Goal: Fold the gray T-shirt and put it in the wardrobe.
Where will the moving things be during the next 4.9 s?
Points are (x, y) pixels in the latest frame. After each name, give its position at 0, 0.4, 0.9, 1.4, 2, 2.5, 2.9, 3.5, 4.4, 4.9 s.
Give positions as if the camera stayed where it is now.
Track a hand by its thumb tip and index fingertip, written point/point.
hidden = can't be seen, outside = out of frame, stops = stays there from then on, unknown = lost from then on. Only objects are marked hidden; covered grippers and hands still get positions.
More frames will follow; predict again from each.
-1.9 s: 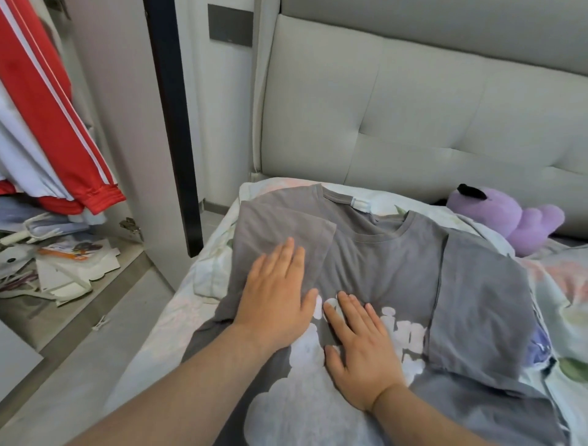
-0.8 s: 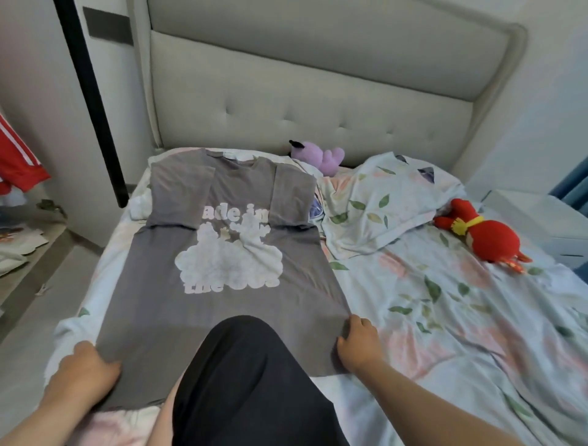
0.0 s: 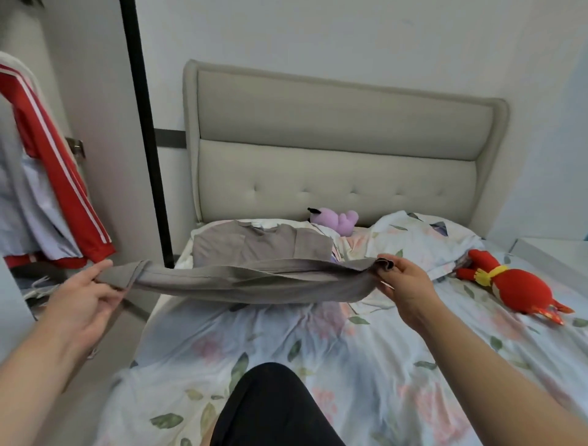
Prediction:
gray T-shirt: (257, 276) (257, 273) (261, 281) (263, 342) (265, 334) (259, 336) (259, 334) (259, 332) (258, 332) (252, 281)
left hand: (115, 299)/(117, 267) (105, 252)/(115, 247) (97, 241)/(104, 250) (143, 294)/(157, 298) (151, 287)/(150, 286) (186, 277)/(186, 268) (159, 380)/(152, 386) (149, 387)/(152, 372) (125, 389)/(140, 375) (116, 229)/(123, 222)
right hand: (378, 274)/(375, 261) (400, 253)/(391, 257) (406, 257)/(404, 268) (408, 297)/(409, 304) (371, 282)/(367, 281) (344, 285)/(347, 283) (357, 354)/(359, 352) (356, 375)/(354, 382) (373, 369)/(361, 368) (382, 224)/(377, 226)

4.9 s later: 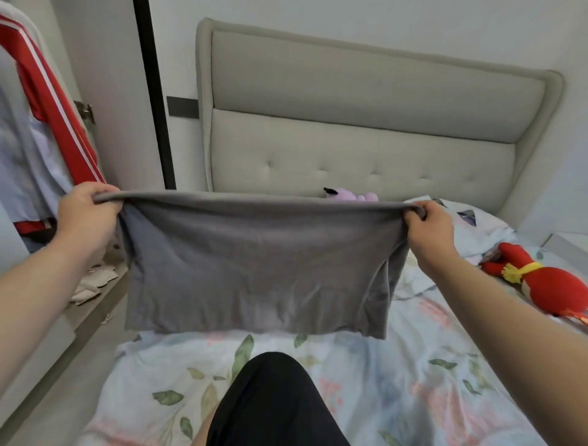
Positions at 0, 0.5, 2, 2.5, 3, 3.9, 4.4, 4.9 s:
gray T-shirt: (260, 265) (267, 296) (254, 298) (233, 316) (236, 295) (208, 315) (190, 321) (194, 316)
left hand: (116, 201)/(123, 194) (156, 228)/(160, 222) (356, 276)/(341, 287) (336, 285)/(333, 290) (224, 265)/(230, 260) (168, 360)/(167, 362) (123, 340)/(113, 328) (129, 311)/(138, 307)
right hand: (410, 210)/(404, 212) (377, 236)/(376, 235) (352, 325)/(363, 336) (347, 331)/(360, 337) (198, 317)/(200, 311) (254, 346)/(252, 348) (245, 334)/(243, 335) (245, 313)/(246, 320)

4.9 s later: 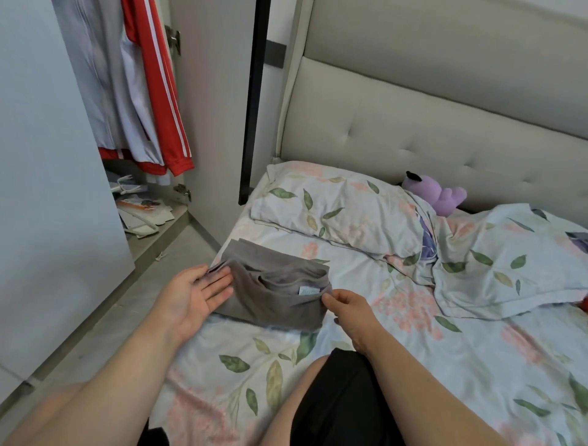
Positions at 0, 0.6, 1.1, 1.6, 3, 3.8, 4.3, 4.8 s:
gray T-shirt: (273, 290) (271, 278) (275, 282) (263, 311) (240, 279) outside outside outside
left hand: (210, 269)/(220, 268) (243, 237)/(243, 232) (249, 270)/(225, 267) (232, 304)/(231, 297) (220, 257)/(220, 258) outside outside outside
right hand: (323, 298)/(325, 306) (326, 273)/(317, 285) (308, 273)/(329, 280) (300, 292)/(298, 290) (289, 269)/(289, 282) outside outside outside

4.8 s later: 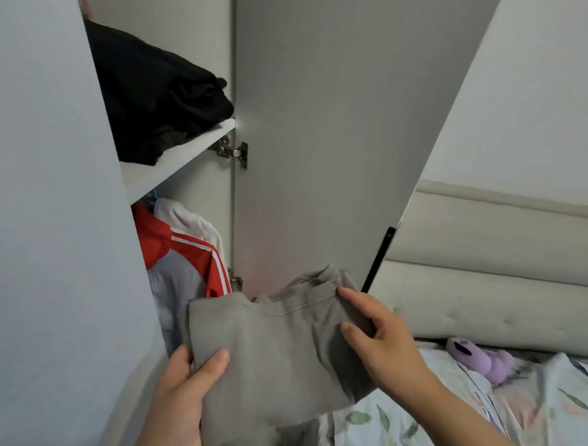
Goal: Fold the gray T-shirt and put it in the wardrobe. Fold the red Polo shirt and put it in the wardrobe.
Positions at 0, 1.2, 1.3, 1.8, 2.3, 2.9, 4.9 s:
gray T-shirt: (276, 359) (170, 2) outside (150, 42) (111, 33) (115, 19) hidden
left hand: (230, 356)/(229, 327) outside outside outside (171, 35)/(108, 21) (166, 2)/(122, 32) unknown
right hand: (343, 324)/(335, 290) (241, 1)/outside outside (178, 23)/(154, 11) (167, 28)/(150, 23) (142, 23)/(134, 38) unknown

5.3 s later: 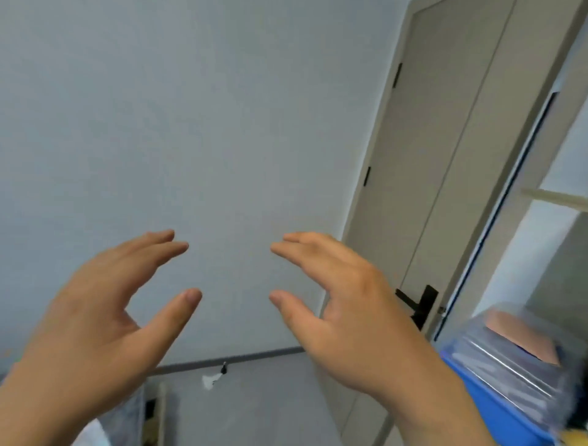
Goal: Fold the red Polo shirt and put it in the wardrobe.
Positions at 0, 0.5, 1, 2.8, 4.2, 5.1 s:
left hand: (192, 293)/(195, 240) (72, 292)/(56, 277) outside unknown
right hand: (274, 294)/(265, 247) (140, 273)/(133, 258) (15, 354)/outside outside unknown

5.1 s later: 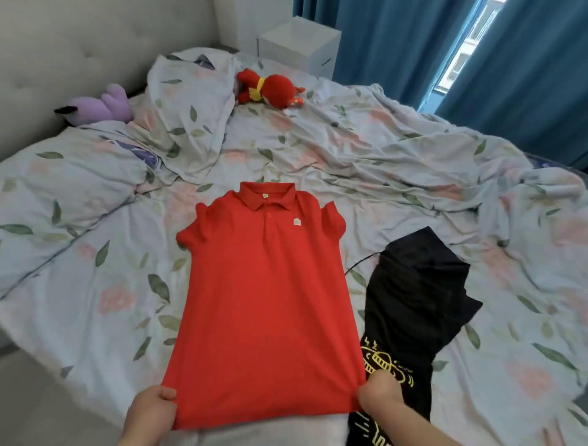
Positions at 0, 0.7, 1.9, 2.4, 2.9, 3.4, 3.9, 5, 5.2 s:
red polo shirt: (266, 308) (277, 316) (292, 294) (294, 292) (291, 299) (293, 297) (290, 301) (282, 301) (281, 300)
left hand: (173, 410)/(179, 401) (269, 302)/(263, 279) (307, 249)/(298, 232) (307, 250)/(298, 233) (307, 250)/(297, 234) (307, 250)/(297, 234) (308, 250)/(299, 234) (169, 247)/(170, 250) (172, 254)/(172, 263)
right hand: (368, 389)/(366, 392) (318, 283)/(320, 263) (333, 236)/(340, 239) (351, 245)/(352, 238) (367, 256)/(368, 254) (366, 232)/(370, 239) (328, 264)/(337, 248) (235, 289)/(239, 266) (235, 289)/(239, 266)

